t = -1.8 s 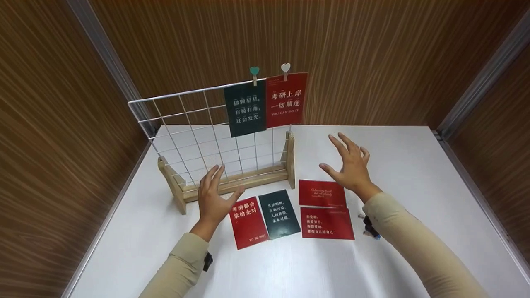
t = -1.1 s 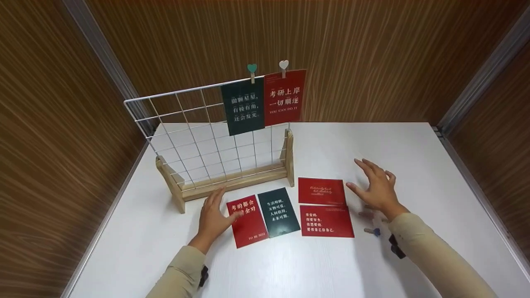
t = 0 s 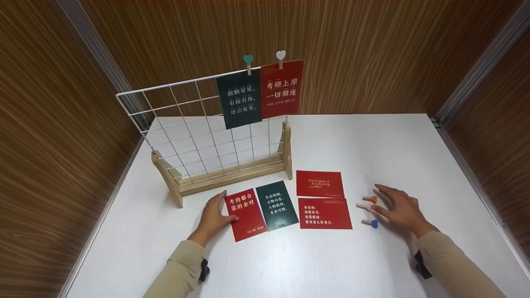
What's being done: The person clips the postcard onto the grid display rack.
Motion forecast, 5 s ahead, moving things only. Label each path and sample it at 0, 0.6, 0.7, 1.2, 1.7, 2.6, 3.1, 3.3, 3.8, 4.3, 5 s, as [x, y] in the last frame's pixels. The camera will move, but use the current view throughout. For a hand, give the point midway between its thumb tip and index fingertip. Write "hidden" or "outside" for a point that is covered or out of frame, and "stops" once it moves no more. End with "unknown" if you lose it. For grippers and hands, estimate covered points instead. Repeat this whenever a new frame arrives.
red portrait postcard with large white text: [245, 214] [245, 214] [245, 216] [245, 216] [245, 216] [241, 213] [234, 207] [232, 207] [229, 202] [224, 194] [214, 176]
green heart clothespin: hidden [389, 215] [390, 214] [392, 213] [389, 209] [364, 191] [334, 185] [323, 184] [301, 174] [275, 168] [247, 150]
left hand: [236, 201] [237, 202] [237, 203] [236, 201] [236, 202] [230, 194] [223, 189] [220, 189] [216, 184] [211, 176] [201, 157]
right hand: [377, 195] [386, 208] [387, 210] [391, 214] [389, 206] [363, 191] [334, 185] [323, 182] [300, 175] [275, 168] [252, 148]

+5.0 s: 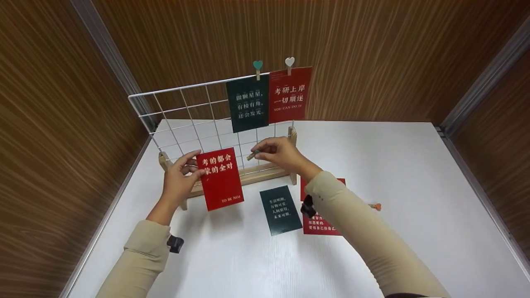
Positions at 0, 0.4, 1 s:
red portrait postcard with large white text: [220, 179] [215, 167] [207, 142]
green heart clothespin: [253, 154] [244, 149] [231, 128]
left hand: [208, 159] [202, 146] [191, 123]
right hand: [258, 152] [249, 144] [237, 124]

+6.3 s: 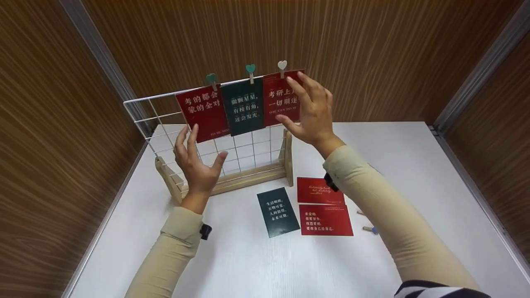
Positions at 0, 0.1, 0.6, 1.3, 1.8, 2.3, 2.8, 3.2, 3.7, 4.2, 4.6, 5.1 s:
dark green postcard with four text lines: [278, 212] [278, 212] [278, 212] [278, 212] [278, 212] [278, 212] [278, 212] [279, 212] [279, 211] [277, 210] [269, 207] [249, 207]
orange heart clothespin: hidden hidden hidden [369, 205] [369, 205] [369, 205] [369, 205] [370, 205] [370, 202] [366, 195] [356, 185] [334, 180]
left hand: [216, 136] [220, 140] [240, 160] [267, 185] [275, 193] [275, 197] [273, 199] [273, 200] [275, 199] [269, 195] [260, 191] [240, 189]
right hand: [288, 97] [293, 101] [319, 121] [350, 154] [362, 172] [372, 193] [373, 201] [373, 204] [373, 200] [369, 191] [357, 181] [338, 177]

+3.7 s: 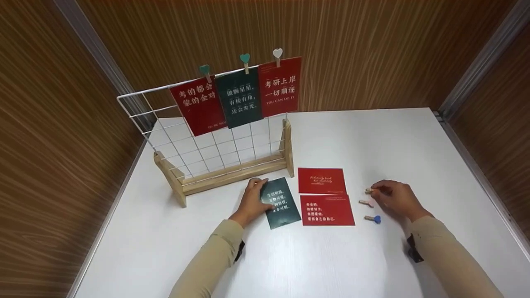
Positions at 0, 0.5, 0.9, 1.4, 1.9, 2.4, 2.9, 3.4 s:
dark green postcard with four text lines: [280, 202] [277, 201] [269, 198] [249, 199] [227, 200] [212, 196] [192, 186] [176, 176]
orange heart clothespin: [372, 191] [367, 184] [357, 175] [335, 170] [310, 168] [280, 168] [248, 170] [220, 167]
left hand: [276, 190] [270, 187] [261, 183] [241, 181] [218, 182] [201, 178] [180, 169] [163, 160]
right hand: [375, 189] [370, 180] [358, 170] [339, 167] [313, 163] [283, 164] [252, 166] [225, 163]

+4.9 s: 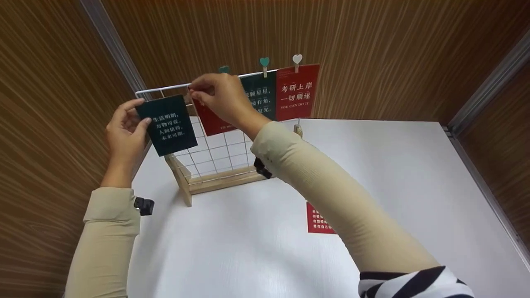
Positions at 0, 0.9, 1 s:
orange heart clothespin: [190, 94] [184, 82] [184, 82]
left hand: [151, 108] [153, 98] [153, 97]
right hand: [197, 90] [190, 73] [190, 73]

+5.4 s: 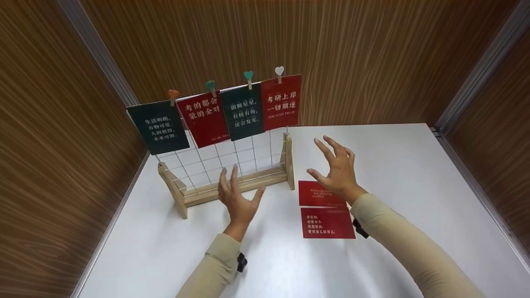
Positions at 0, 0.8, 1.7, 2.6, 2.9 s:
left hand: [255, 174] [309, 202] [314, 215] stops
right hand: [316, 153] [355, 181] [370, 212] [374, 213] [371, 210]

